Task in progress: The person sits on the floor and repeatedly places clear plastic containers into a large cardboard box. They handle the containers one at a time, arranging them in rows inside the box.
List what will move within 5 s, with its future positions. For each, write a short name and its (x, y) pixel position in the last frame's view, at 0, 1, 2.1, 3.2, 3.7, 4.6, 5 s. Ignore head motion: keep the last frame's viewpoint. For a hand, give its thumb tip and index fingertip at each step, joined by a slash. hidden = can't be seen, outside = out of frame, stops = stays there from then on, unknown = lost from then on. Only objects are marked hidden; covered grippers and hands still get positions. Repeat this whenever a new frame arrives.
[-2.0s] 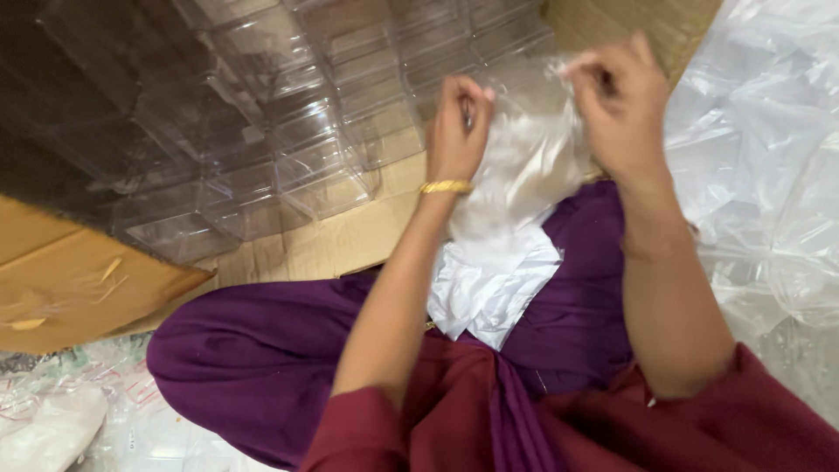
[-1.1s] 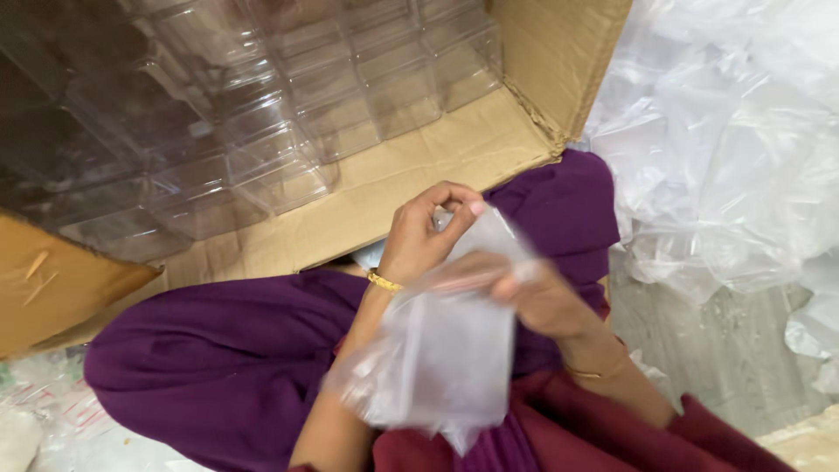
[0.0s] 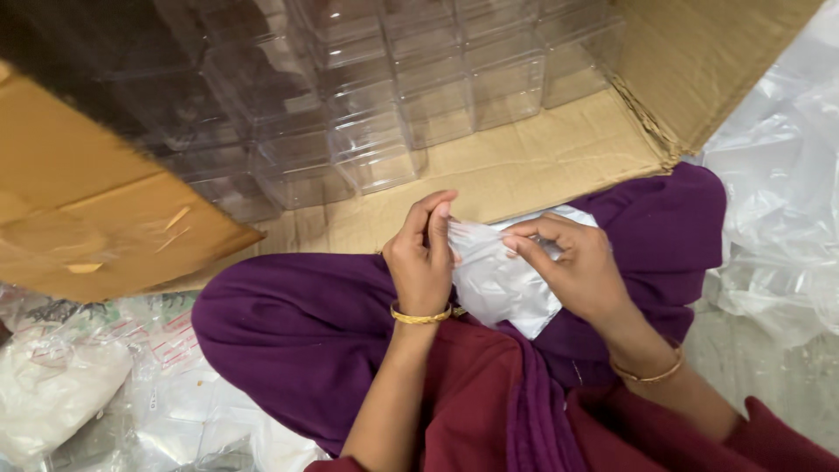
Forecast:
thin translucent plastic bag: (492, 269) (463, 292) (473, 223) hidden hidden hidden hidden
clear plastic container: (375, 155) (455, 268) (440, 221) hidden hidden hidden hidden
pile of bagged plastic containers: (780, 197) (780, 197) (780, 197) outside outside outside outside
left hand: (447, 205)/(455, 194) (401, 239)/(417, 261) (397, 229)/(397, 209) (725, 227)/(768, 166) (687, 220)/(754, 100) (552, 197)/(549, 174) (583, 241)/(605, 217)
right hand: (503, 250)/(499, 243) (491, 208)/(481, 230) (476, 205)/(472, 182) unknown

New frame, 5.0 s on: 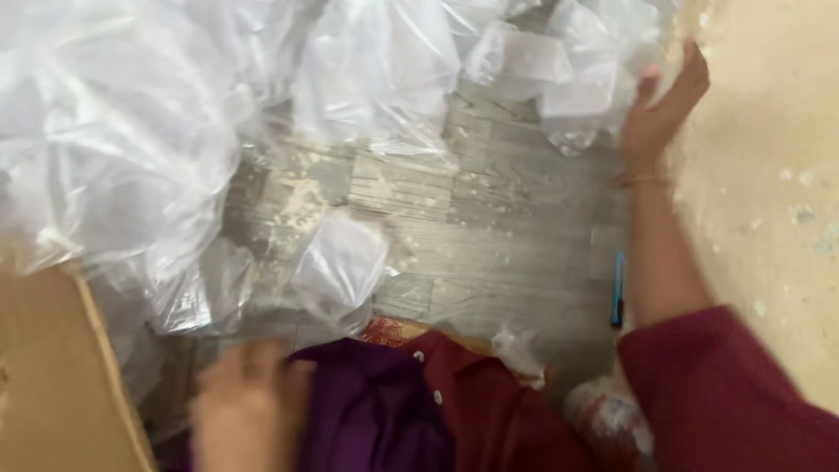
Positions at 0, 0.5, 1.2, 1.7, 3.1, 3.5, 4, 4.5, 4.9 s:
pile of bagged plastic containers: (223, 105) (280, 0) (59, 412) stops
left hand: (314, 371)/(294, 339) (327, 259)/(347, 210) outside outside outside outside outside outside outside
right hand: (639, 74)/(683, 41) (496, 6)/outside (343, 180)/(370, 126) (207, 408)/(133, 402) outside outside outside (119, 396)/outside outside

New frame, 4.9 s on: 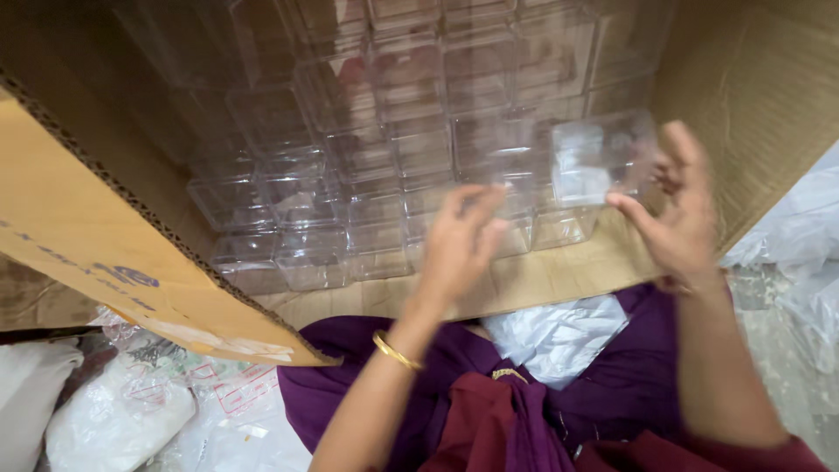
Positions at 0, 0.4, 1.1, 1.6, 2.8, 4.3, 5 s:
large cardboard box flap: (118, 249) (118, 249) outside outside outside outside outside
clear plastic container: (502, 160) (543, 173) hidden hidden hidden hidden hidden
clear plastic container: (600, 160) (620, 192) hidden hidden hidden hidden hidden
clear plastic container: hidden hidden (364, 278) (233, 287) (228, 293) stops
clear plastic container: hidden hidden hidden (253, 180) (253, 182) (300, 288) (300, 288)
clear plastic container: hidden hidden hidden hidden hidden (224, 39) (246, 81)
left hand: (500, 228)/(496, 192) (568, 165)/(536, 110) (300, 329)/(231, 307) (179, 293)/(65, 311) (199, 267)/(99, 300) (197, 270)/(95, 305) (196, 271)/(94, 306)
right hand: (602, 201)/(659, 130) (637, 215)/(670, 140) (407, 287)/(397, 220) (276, 289)/(253, 235) (275, 232)/(231, 165) (221, 2)/outside (271, 96)/outside

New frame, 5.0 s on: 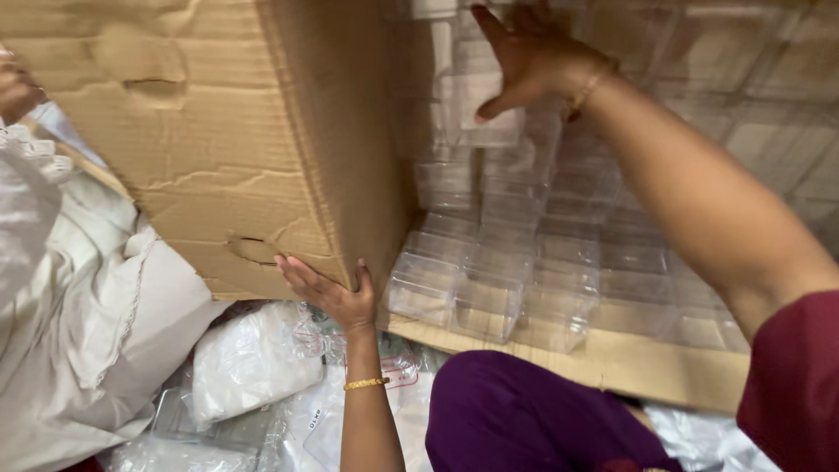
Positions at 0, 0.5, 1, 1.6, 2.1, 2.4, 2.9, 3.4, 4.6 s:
large cardboard box flap: (190, 151) (223, 177) (231, 180) (219, 172) (238, 220) (239, 226) (230, 198) (213, 172) (177, 136)
clear plastic container: (490, 105) (641, 258) (695, 364) (689, 361) (703, 350) (703, 350) (703, 350) (703, 350) hidden
clear plastic container: hidden hidden hidden hidden (662, 160) (643, 179) (587, 163) (536, 366) (549, 352)
left hand: (363, 255)/(288, 258) (355, 250)/(278, 253) (349, 246)/(272, 250) (363, 257)/(289, 267) (356, 260)/(278, 270) (357, 260)/(278, 270) (359, 255)/(282, 263) (358, 247)/(285, 254) (364, 246)/(288, 252)
right hand: (491, 122)/(492, 28) (609, 301)/(602, 191) (673, 398)/(660, 322) (699, 385)/(695, 308) (652, 195)/(694, 107) (640, 198)/(654, 116) (586, 202)/(585, 107) (527, 411)/(521, 323) (502, 216)/(503, 151)

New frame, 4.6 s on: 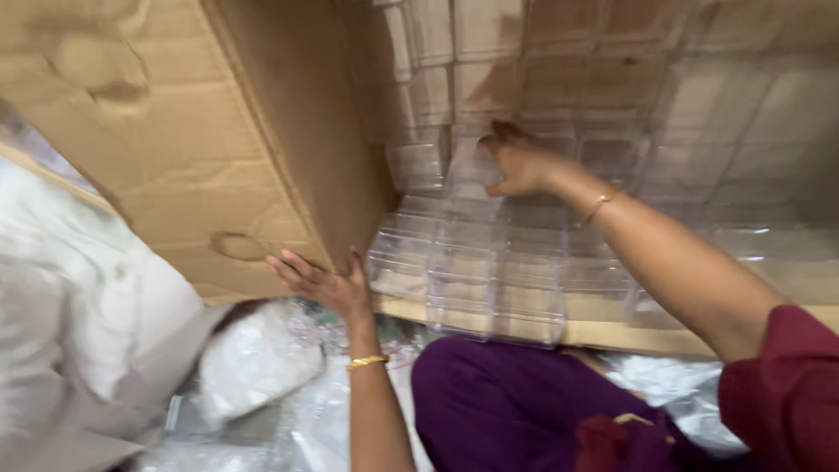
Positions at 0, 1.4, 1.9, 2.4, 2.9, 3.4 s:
large cardboard box flap: (157, 151) (188, 166) (168, 154) (165, 155) (284, 253) (284, 245)
clear plastic container: (475, 168) (678, 318) (604, 319) stops
clear plastic container: (417, 161) (417, 161) (417, 161) (428, 190) (507, 177) (808, 325)
left hand: (351, 237)/(277, 250) (345, 240)/(270, 251) (354, 250)/(285, 261) (354, 251)/(280, 266) (346, 254)/(271, 259) (341, 251)/(264, 255)
right hand: (480, 194)/(474, 131) (671, 322)/(650, 251) (516, 192)/(519, 138) (425, 208)/(417, 137) (524, 220)/(507, 136) outside/(792, 294)

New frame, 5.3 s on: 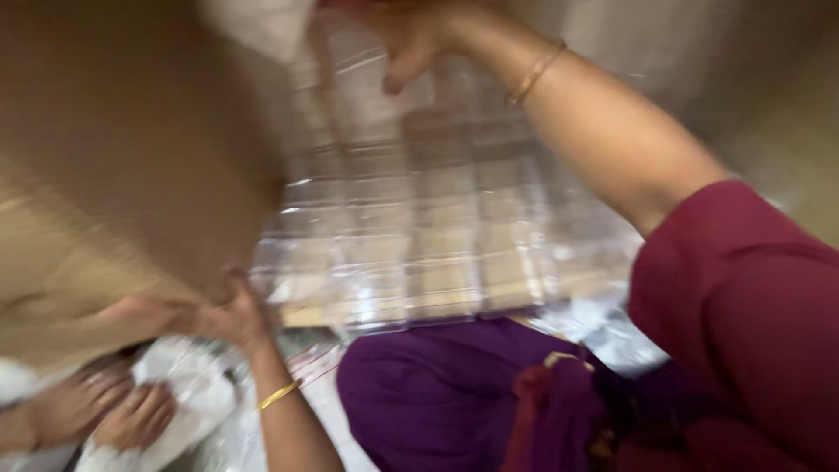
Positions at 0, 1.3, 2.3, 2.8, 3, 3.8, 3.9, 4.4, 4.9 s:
large cardboard box flap: (79, 288) (158, 322) (158, 322) (158, 322) (158, 322) (158, 322) (158, 322) (158, 322) hidden
clear plastic container: (367, 76) (822, 178) (734, 254) stops
clear plastic container: hidden hidden (581, 41) (577, 166) (584, 161) (568, 167) (578, 165) (587, 167) (587, 167)
clear plastic container: hidden hidden (683, 17) (669, 152) (677, 146) (636, 125) (633, 127) (648, 124) (648, 124)
clear plastic container: hidden hidden (757, 5) (736, 118) (722, 116) (723, 109) (723, 111) (735, 108) (735, 108)
left hand: (228, 258)/(126, 297) (404, 139)/(390, 84) (563, 45)/outside (558, 187)/(527, 138) (565, 193)/(526, 128) (543, 191)/(523, 119) (557, 190)/(535, 115) outside outside
right hand: (385, 111)/(306, 5) (805, 253)/outside (739, 35)/outside (755, 137)/(779, 80) (737, 115)/(736, 69) (630, 152)/(618, 92) (629, 152)/(619, 92) outside outside

